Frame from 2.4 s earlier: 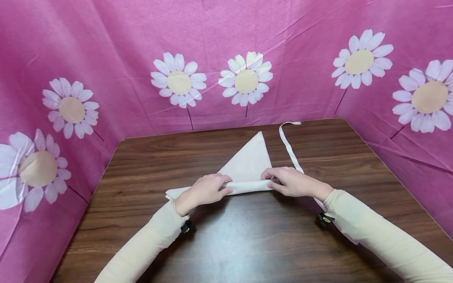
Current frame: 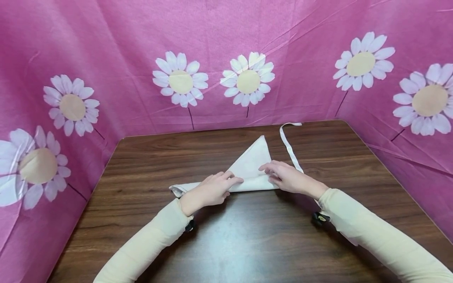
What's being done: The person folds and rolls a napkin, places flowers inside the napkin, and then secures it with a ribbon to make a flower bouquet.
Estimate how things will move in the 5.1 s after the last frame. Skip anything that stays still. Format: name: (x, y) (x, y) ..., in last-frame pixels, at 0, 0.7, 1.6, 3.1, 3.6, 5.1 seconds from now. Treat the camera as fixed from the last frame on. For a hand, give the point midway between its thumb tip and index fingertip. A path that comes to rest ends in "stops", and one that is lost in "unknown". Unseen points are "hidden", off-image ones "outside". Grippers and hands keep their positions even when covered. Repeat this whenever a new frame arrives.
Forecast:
white cloth napkin: (243, 178) (242, 179) (242, 183) (241, 186) (239, 189) (237, 193)
right hand: (270, 175) (270, 184) (269, 184) (269, 186) (266, 184) (262, 186)

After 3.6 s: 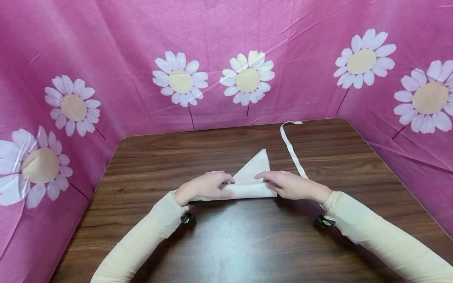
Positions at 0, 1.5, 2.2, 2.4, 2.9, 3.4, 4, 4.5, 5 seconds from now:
right hand: (266, 182) (262, 184) (264, 187) (269, 199) (268, 197) (265, 187) (267, 189) (267, 190) (264, 194)

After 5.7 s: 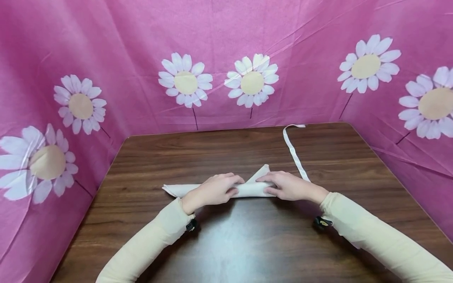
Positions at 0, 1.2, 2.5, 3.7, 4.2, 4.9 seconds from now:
white cloth napkin: (239, 190) (240, 187) (243, 187) (230, 185) stops
left hand: (246, 189) (249, 190) (251, 188) (249, 189) (248, 190) (218, 204)
right hand: (265, 186) (270, 189) (272, 185) (272, 187) (272, 188) (256, 179)

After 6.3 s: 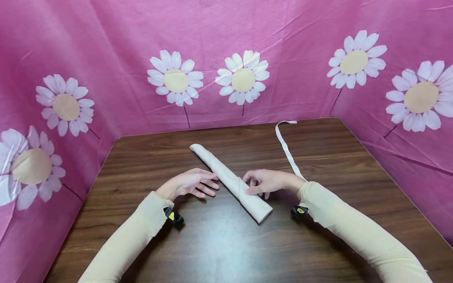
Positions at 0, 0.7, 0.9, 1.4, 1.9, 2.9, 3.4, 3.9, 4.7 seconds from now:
white cloth napkin: (231, 182) (236, 177) (235, 172) (234, 172) (234, 178) stops
white ribbon: (295, 167) (295, 167) (295, 167) (295, 167) (295, 167) (295, 167) (293, 167) (291, 165) (287, 157)
left hand: (221, 179) (234, 170) (234, 167) (233, 167) (232, 174) stops
right hand: (250, 190) (248, 188) (246, 183) (244, 182) (243, 190) (302, 164) (300, 168) (297, 167) (293, 159)

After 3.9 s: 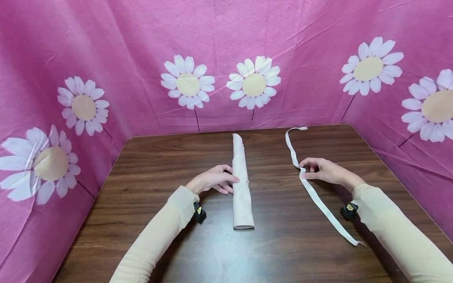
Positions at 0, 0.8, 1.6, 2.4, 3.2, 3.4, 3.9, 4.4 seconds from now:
white ribbon: (302, 171) (297, 164) (277, 149) (258, 131) (254, 117) (254, 118) (252, 113) (248, 112)
left hand: (241, 180) (241, 180) (241, 180) (235, 155) (247, 141) (247, 140) (242, 129) (238, 127)
right hand: (307, 174) (303, 165) (282, 153) (263, 135) (260, 122) (262, 121) (265, 113) (265, 114)

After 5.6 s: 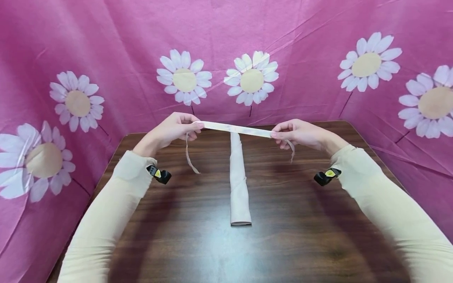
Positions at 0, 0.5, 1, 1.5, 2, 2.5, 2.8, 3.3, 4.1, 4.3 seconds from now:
white ribbon: (236, 129) (234, 126) (234, 127) (235, 131) (232, 133) (230, 137) (230, 145) (229, 153) (229, 168) (229, 170)
left hand: (206, 127) (215, 127) (219, 130) (217, 140) (219, 144) (210, 147) (206, 149) (205, 158) (186, 175) (179, 178)
right hand: (277, 138) (261, 133) (256, 133) (250, 136) (251, 141) (257, 146) (259, 147) (263, 153) (288, 173) (293, 176)

